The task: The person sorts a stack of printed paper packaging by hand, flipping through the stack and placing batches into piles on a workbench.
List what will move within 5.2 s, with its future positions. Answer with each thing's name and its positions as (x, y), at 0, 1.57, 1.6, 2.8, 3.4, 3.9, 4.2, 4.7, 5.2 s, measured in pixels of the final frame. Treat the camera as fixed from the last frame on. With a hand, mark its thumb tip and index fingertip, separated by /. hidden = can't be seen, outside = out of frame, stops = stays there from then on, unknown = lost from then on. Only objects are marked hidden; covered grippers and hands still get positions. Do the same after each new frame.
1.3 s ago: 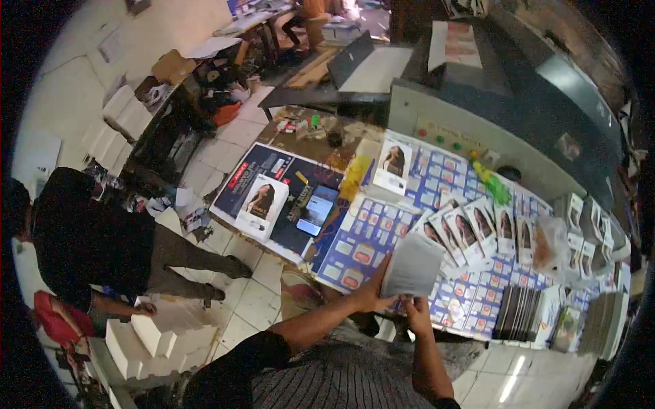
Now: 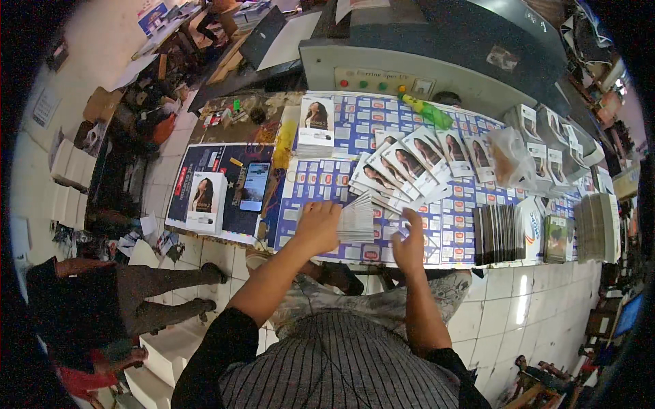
stack of printed paper packaging: (350, 221) (350, 213) (350, 217) (325, 232) (339, 225) (334, 232) (336, 240) (333, 235) (337, 228)
left hand: (335, 233)/(336, 209) (346, 245)/(336, 216) (345, 247)/(336, 219) (328, 246)/(326, 237) (339, 243)/(332, 237) (337, 244)/(331, 237) (339, 202)/(332, 184) (332, 219)/(322, 198) (331, 228)/(321, 207)
right hand: (394, 233)/(403, 207) (350, 243)/(367, 202) (351, 245)/(367, 204) (311, 232)/(319, 201) (336, 216)/(343, 199) (340, 228)/(342, 211) (338, 230)/(341, 211) (338, 230)/(341, 212) (345, 230)/(350, 211)

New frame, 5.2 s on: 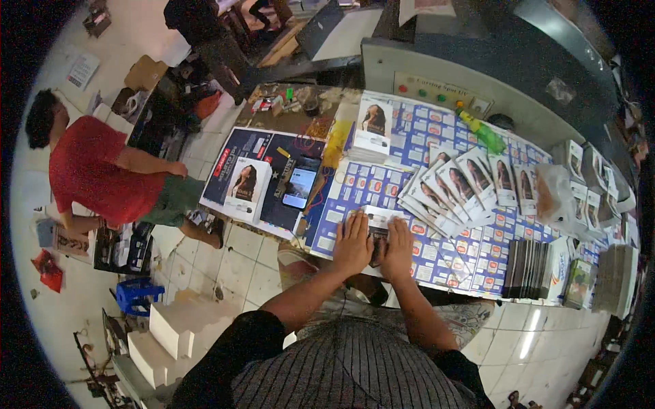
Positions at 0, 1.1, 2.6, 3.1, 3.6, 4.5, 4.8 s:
stack of printed paper packaging: (377, 236) (403, 256) (392, 245) (393, 234) (400, 232) (418, 233) (409, 238)
left hand: (370, 235)/(364, 212) (381, 235)/(372, 216) (375, 234)/(370, 224) (375, 248)/(360, 213) (384, 227)/(380, 177) (402, 243)/(398, 222) (404, 247)/(394, 229)
right hand: (384, 240)/(393, 221) (427, 260)/(425, 252) (408, 254)/(409, 251) (409, 253)/(426, 226) (412, 250)/(421, 228) (422, 255)/(443, 225) (423, 251)/(426, 240)

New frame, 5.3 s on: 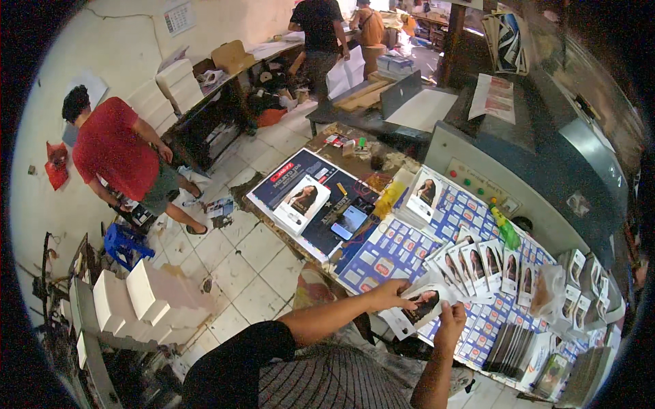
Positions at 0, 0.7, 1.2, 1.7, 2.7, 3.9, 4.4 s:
left hand: (414, 305)/(413, 293) (419, 295)/(415, 285) (424, 265)/(419, 263) (415, 203)/(396, 198) (419, 200)/(401, 189) (312, 210)/(292, 185) (419, 190)/(400, 184)
right hand: (444, 301)/(445, 305) (425, 310)/(429, 298) (421, 304)/(425, 294) (411, 311)/(415, 309) (417, 307)/(421, 306) stops

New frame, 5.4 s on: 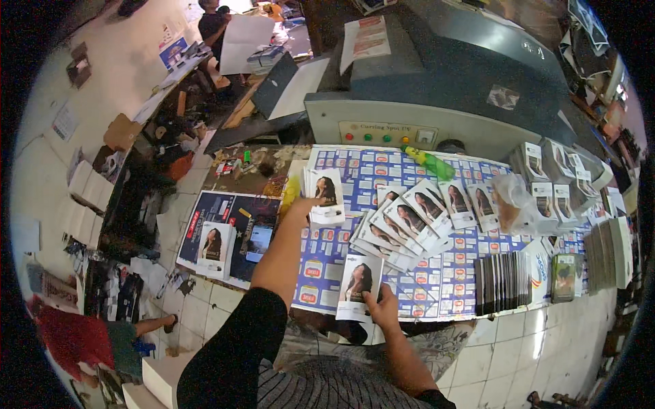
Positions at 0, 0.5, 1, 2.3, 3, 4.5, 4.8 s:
stack of printed paper packaging: (359, 287) (358, 282) (380, 282) stops
stack of printed paper packaging: (323, 196) (286, 267) (294, 278) (303, 379) (279, 400) (306, 382) (312, 380)
left hand: (323, 197)/(321, 194) (294, 266)/(281, 245) (307, 289)/(290, 261) unknown
right hand: (365, 291)/(372, 287) (352, 282)/(373, 253) (309, 288)/(319, 250) (303, 390)/(327, 333) (294, 400)/(309, 337) (318, 388)/(326, 344) (331, 385)/(341, 337)

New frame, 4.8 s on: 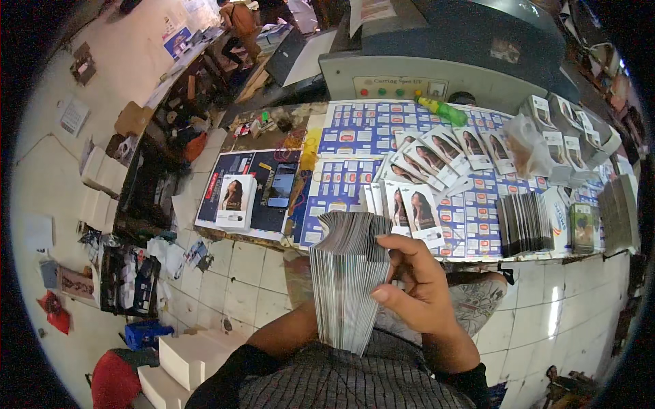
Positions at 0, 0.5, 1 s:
left hand: (385, 261)/(394, 253) (377, 273)/(390, 254) (373, 266)/(386, 258)
right hand: (369, 299)/(377, 239) (381, 289)/(391, 234) (378, 280)/(390, 230)

